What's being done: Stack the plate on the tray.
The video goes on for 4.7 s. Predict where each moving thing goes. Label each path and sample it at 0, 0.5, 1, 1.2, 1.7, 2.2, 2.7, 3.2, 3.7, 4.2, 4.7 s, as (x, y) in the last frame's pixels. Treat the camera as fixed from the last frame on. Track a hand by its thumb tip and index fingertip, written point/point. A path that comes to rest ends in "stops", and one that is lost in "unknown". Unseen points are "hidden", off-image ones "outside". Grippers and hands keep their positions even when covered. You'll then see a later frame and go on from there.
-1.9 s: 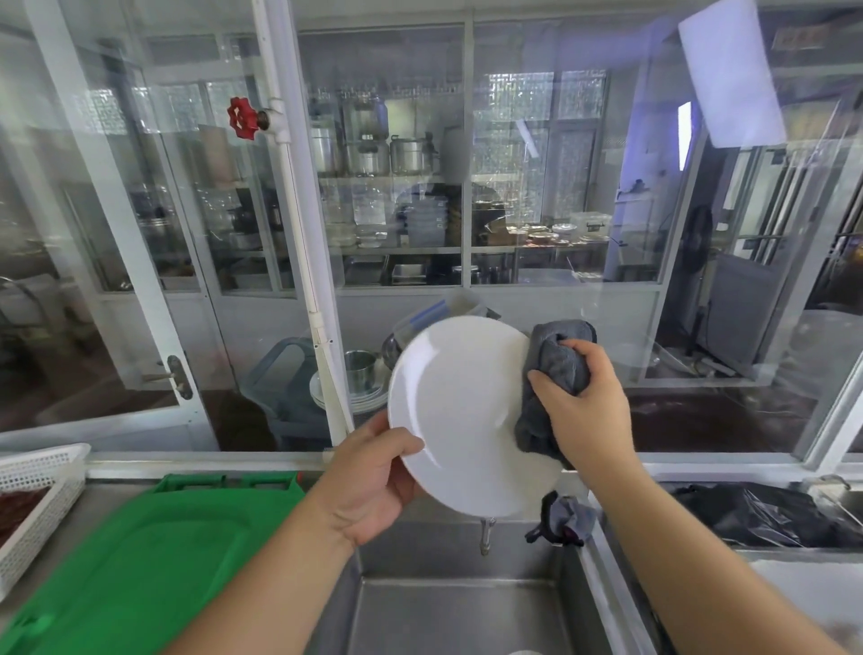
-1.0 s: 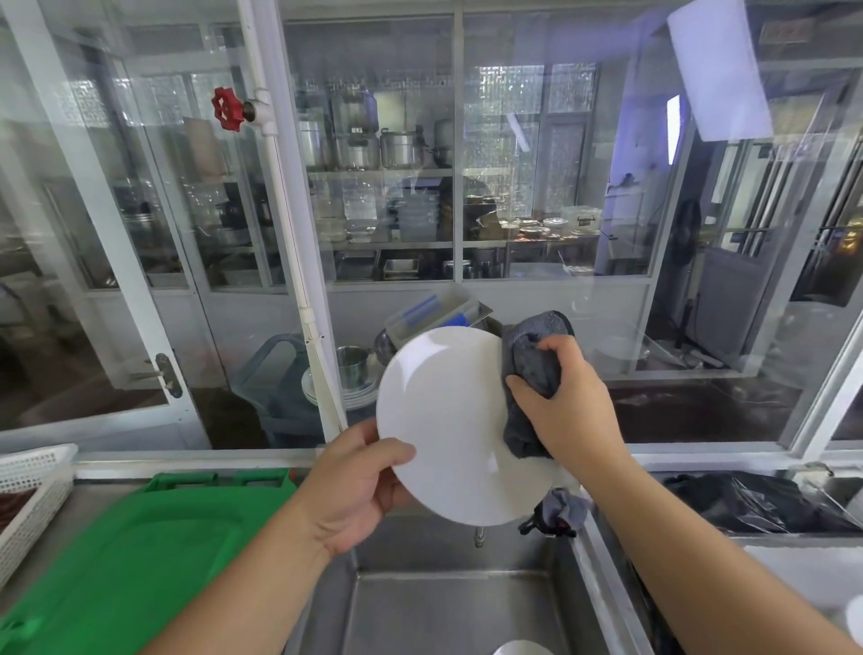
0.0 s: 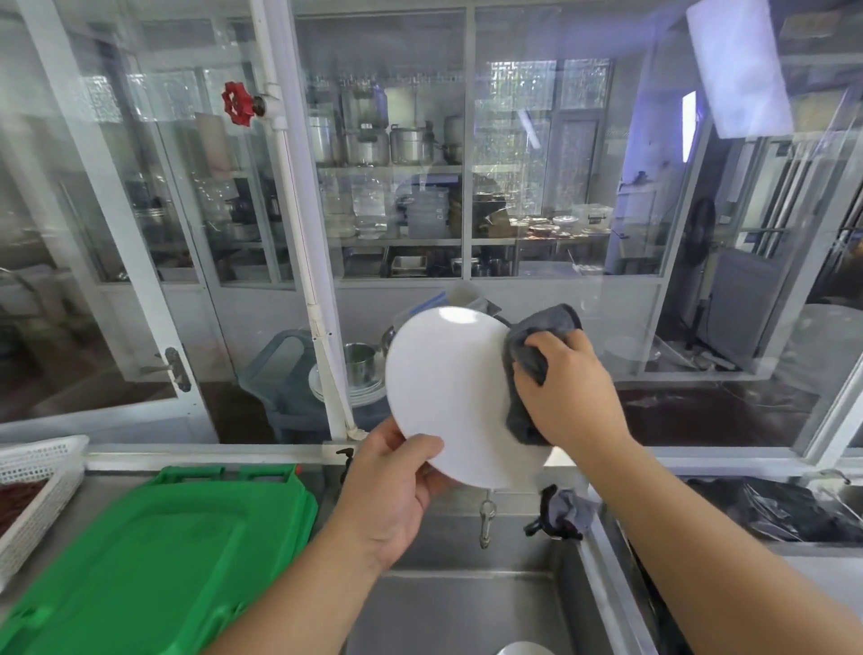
white round plate: (467, 398) (486, 417) (490, 414) (499, 418) (511, 420) (497, 430) (494, 456) (499, 483) (466, 413) (486, 455) (470, 409)
dark gray cloth: (537, 365) (495, 423) (507, 435) (515, 457) (544, 476) (554, 506) (565, 407) (433, 392) (541, 395) (551, 401) (554, 427)
left hand: (441, 446)/(447, 415) (465, 481)/(476, 432) (466, 476)/(496, 431) (453, 469)/(485, 412) (436, 419)/(425, 391) (450, 429)/(454, 419) (461, 460)/(469, 437) (476, 466)/(492, 455) (452, 432)/(453, 404) (434, 406)/(448, 412) (421, 385)/(438, 375)
right hand: (521, 361)/(527, 342) (475, 416)/(481, 389) (521, 389)/(505, 395) (538, 359)/(494, 387) (568, 416)/(535, 392) (572, 410)/(527, 406) (552, 371)/(546, 369) (443, 430)/(440, 407) (524, 341)/(521, 349) (514, 357)/(520, 351) (538, 363)/(534, 373)

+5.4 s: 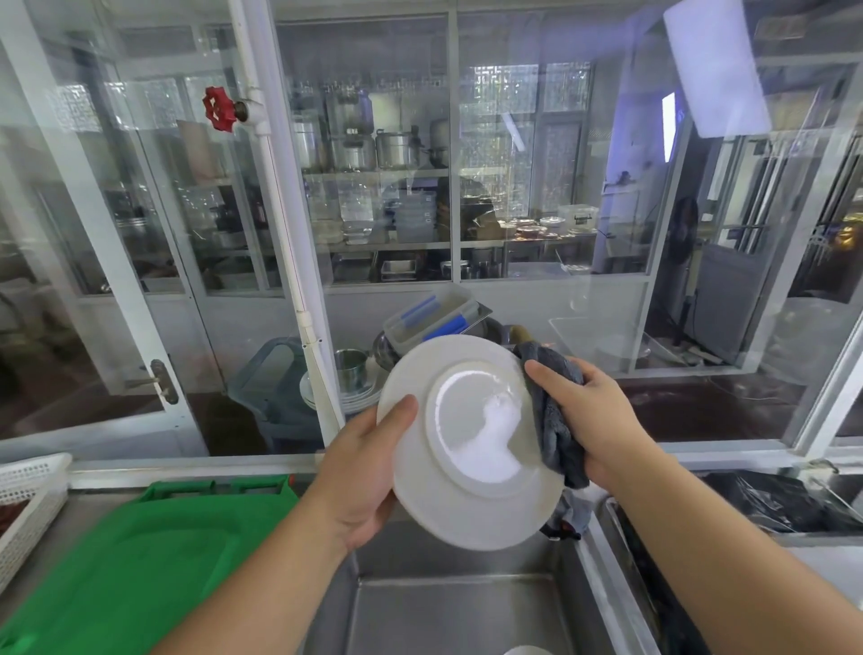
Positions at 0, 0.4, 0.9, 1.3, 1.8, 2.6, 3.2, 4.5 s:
white round plate: (471, 442) (471, 422) (484, 431) (475, 402) (483, 411) (471, 400) (480, 407) (481, 408)
dark gray cloth: (557, 416) (547, 463) (574, 402) (551, 459) (571, 413) (548, 386) (502, 363) (474, 357)
left hand: (414, 402)/(431, 399) (462, 443)/(449, 413) (427, 395)/(448, 387) (453, 428)/(449, 391) (440, 407)/(450, 390) (466, 420)/(480, 401) (472, 426)/(484, 409) (475, 405)/(485, 394)
right hand: (528, 360)/(532, 361) (539, 400)/(534, 401) (552, 347)/(553, 354) (545, 389)/(537, 394) (560, 350)/(558, 357) (533, 381)/(533, 365) (489, 355)/(490, 331) (463, 353)/(457, 332)

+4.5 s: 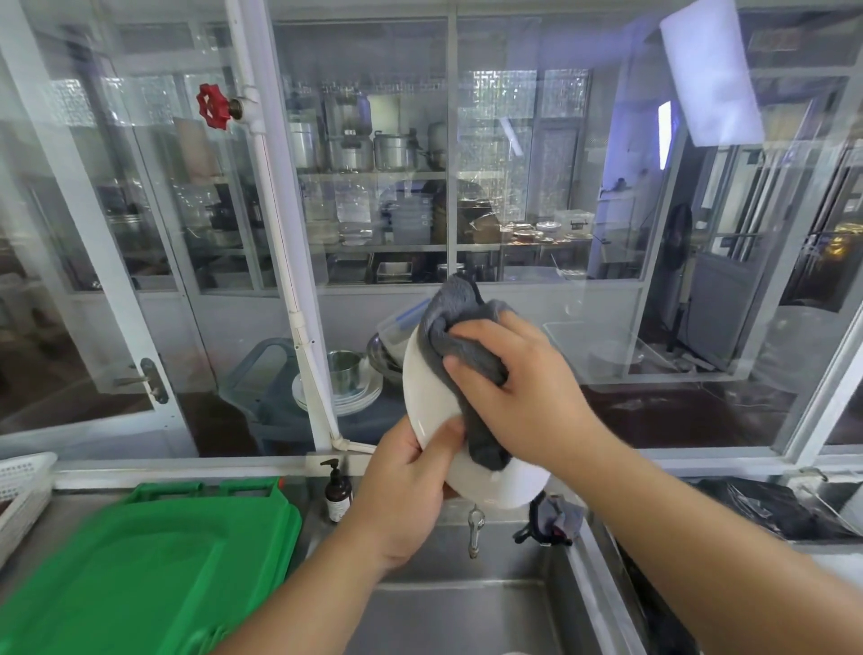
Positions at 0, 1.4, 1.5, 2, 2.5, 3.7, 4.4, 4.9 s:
white round plate: (472, 413) (450, 370) (451, 365) (471, 392) (473, 357) (519, 428) (520, 459) (504, 478)
dark gray cloth: (465, 362) (539, 402) (529, 413) (561, 399) (500, 456) (570, 512) (618, 501) (615, 512)
left hand: (465, 411)/(476, 399) (422, 378)/(432, 356) (432, 387)/(432, 359) (440, 385)/(451, 372) (478, 405)/(487, 385) (520, 502)/(525, 427) (427, 450)/(444, 445) (421, 460)/(440, 465)
right hand: (454, 357)/(449, 337) (532, 356)/(530, 355) (527, 367)/(525, 364) (547, 354)/(550, 353) (507, 409)/(490, 415) (592, 408)/(535, 414) (601, 449)/(576, 443) (588, 483)/(585, 458)

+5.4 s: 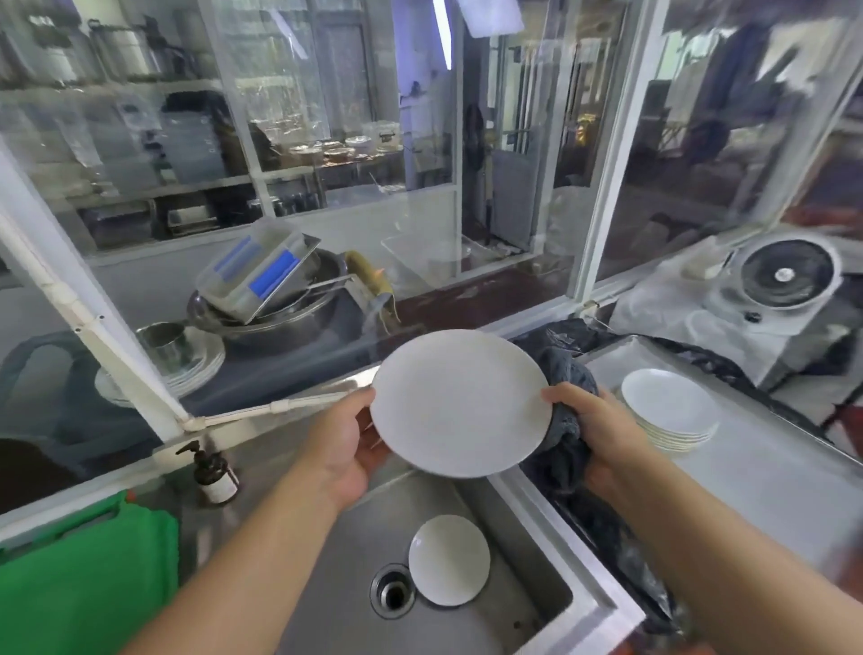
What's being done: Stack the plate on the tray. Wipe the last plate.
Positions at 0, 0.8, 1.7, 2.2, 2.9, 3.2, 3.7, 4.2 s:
white round plate: (461, 402) outside outside (844, 389) (723, 393) (697, 391) (678, 397) (672, 400)
dark gray cloth: (564, 419) outside outside outside (761, 373) (727, 367) (705, 371) (696, 375)
left hand: (382, 395)/(394, 393) outside outside (792, 380)/(799, 371) (687, 413)/(688, 399) (662, 410)/(664, 397) (643, 412)/(646, 406) (637, 413)/(634, 410)
right hand: (541, 397)/(541, 381) outside outside outside (757, 376)/(750, 367) (723, 373)/(724, 363) (706, 379)/(702, 368) (702, 383)/(692, 370)

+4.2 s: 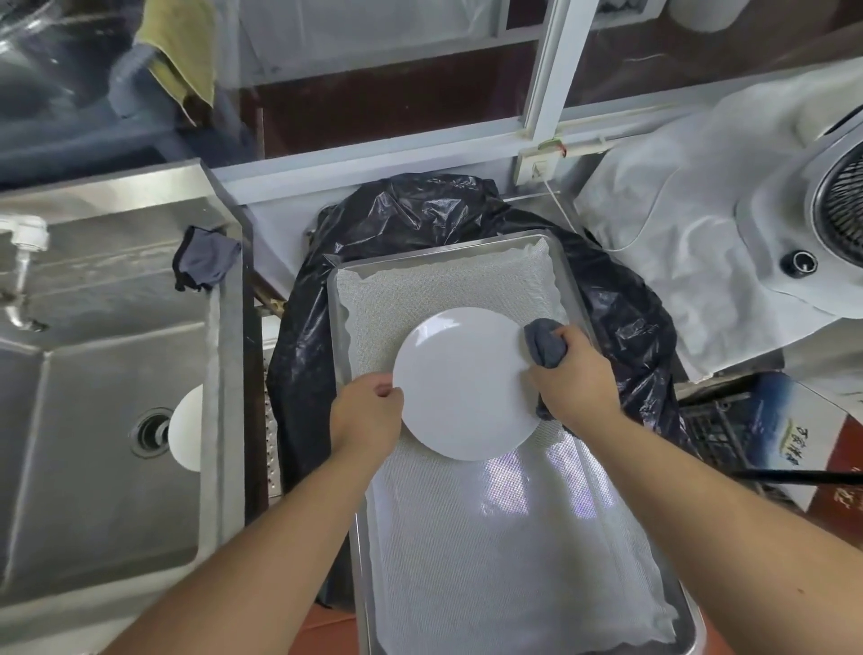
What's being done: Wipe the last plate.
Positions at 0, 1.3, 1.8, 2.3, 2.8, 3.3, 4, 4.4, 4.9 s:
dark gray cloth: (545, 354) (537, 460) (296, 646) outside outside outside (40, 487) (147, 476) (209, 438)
left hand: (390, 387)/(401, 377) (362, 553)/(337, 496) outside outside outside outside outside (63, 501)/(80, 476) (164, 457)/(167, 463)
right hand: (544, 372)/(544, 344) (570, 500)/(540, 465) outside/(280, 631) outside outside outside (21, 510)/(61, 473) (134, 489)/(160, 463) (198, 462)/(216, 438)

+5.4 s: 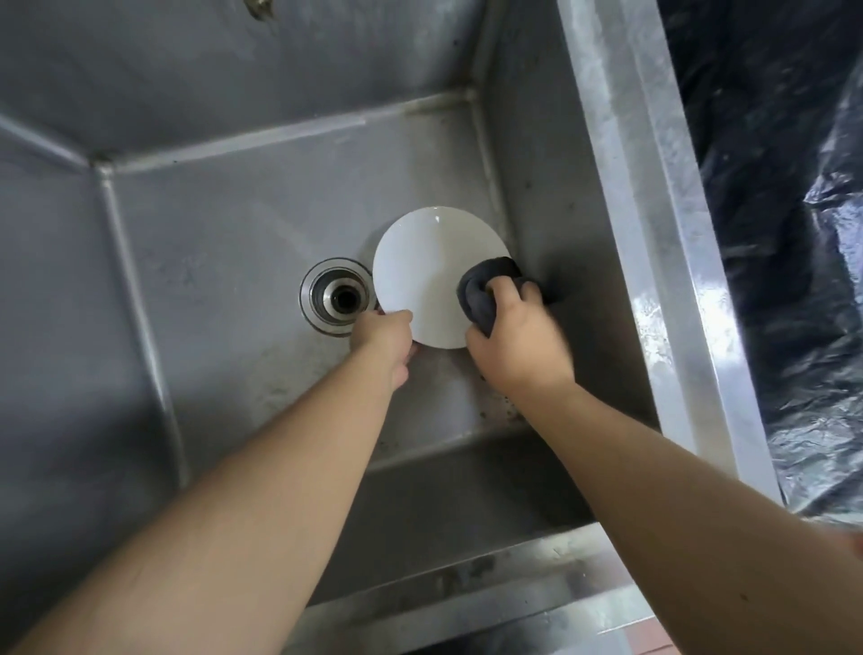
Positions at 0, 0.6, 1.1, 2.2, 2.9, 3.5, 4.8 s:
dark gray cloth: (485, 290) (494, 347) (396, 509) hidden hidden hidden hidden
white round plate: (442, 277) (342, 347) (56, 447) hidden hidden hidden hidden
left hand: (409, 318)/(405, 306) (314, 384)/(302, 351) (2, 554)/outside unknown
right hand: (478, 329)/(491, 295) (475, 373)/(502, 323) (291, 431)/(358, 387) unknown

